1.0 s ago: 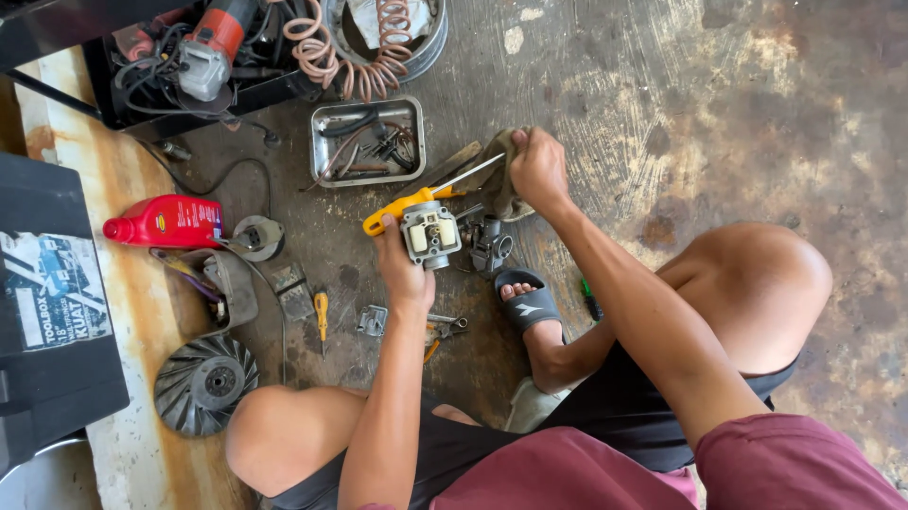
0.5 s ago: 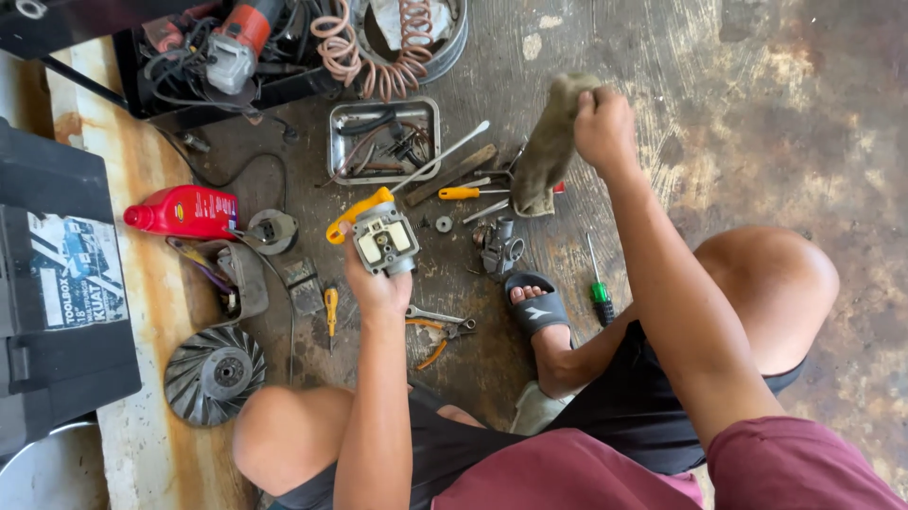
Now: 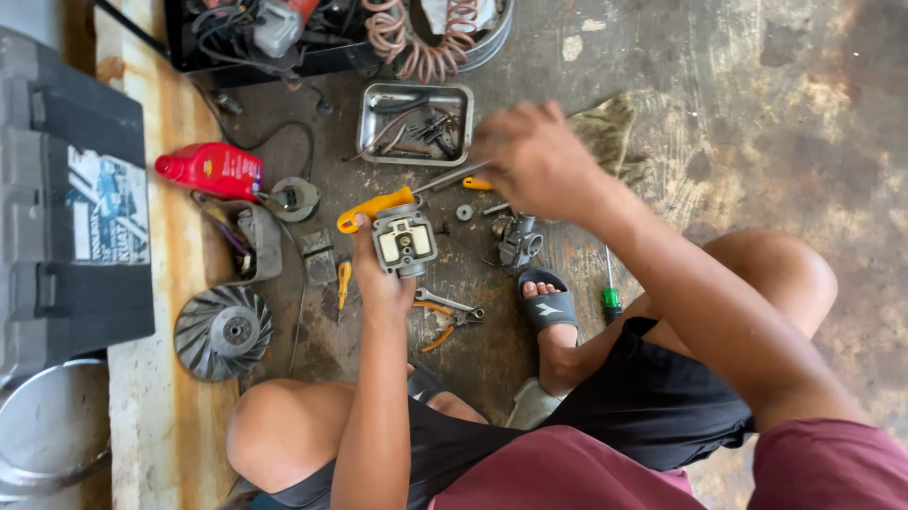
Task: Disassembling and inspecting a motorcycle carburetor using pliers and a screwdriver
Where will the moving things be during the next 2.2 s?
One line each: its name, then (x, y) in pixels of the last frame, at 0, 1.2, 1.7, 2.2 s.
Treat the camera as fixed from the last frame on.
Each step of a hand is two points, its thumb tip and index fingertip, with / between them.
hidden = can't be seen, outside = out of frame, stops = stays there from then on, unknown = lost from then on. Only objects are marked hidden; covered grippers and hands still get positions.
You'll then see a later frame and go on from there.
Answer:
carburetor body with cream floats: (404, 242) (417, 263) stops
long yellow-handled screwdriver: (413, 193) (427, 140) (434, 139) (434, 132)
left hand: (356, 219)/(371, 210) (356, 243)/(397, 234) stops
right hand: (478, 177)/(473, 155) (411, 180)/(409, 168) (420, 177)/(418, 166) (422, 170)/(419, 159)

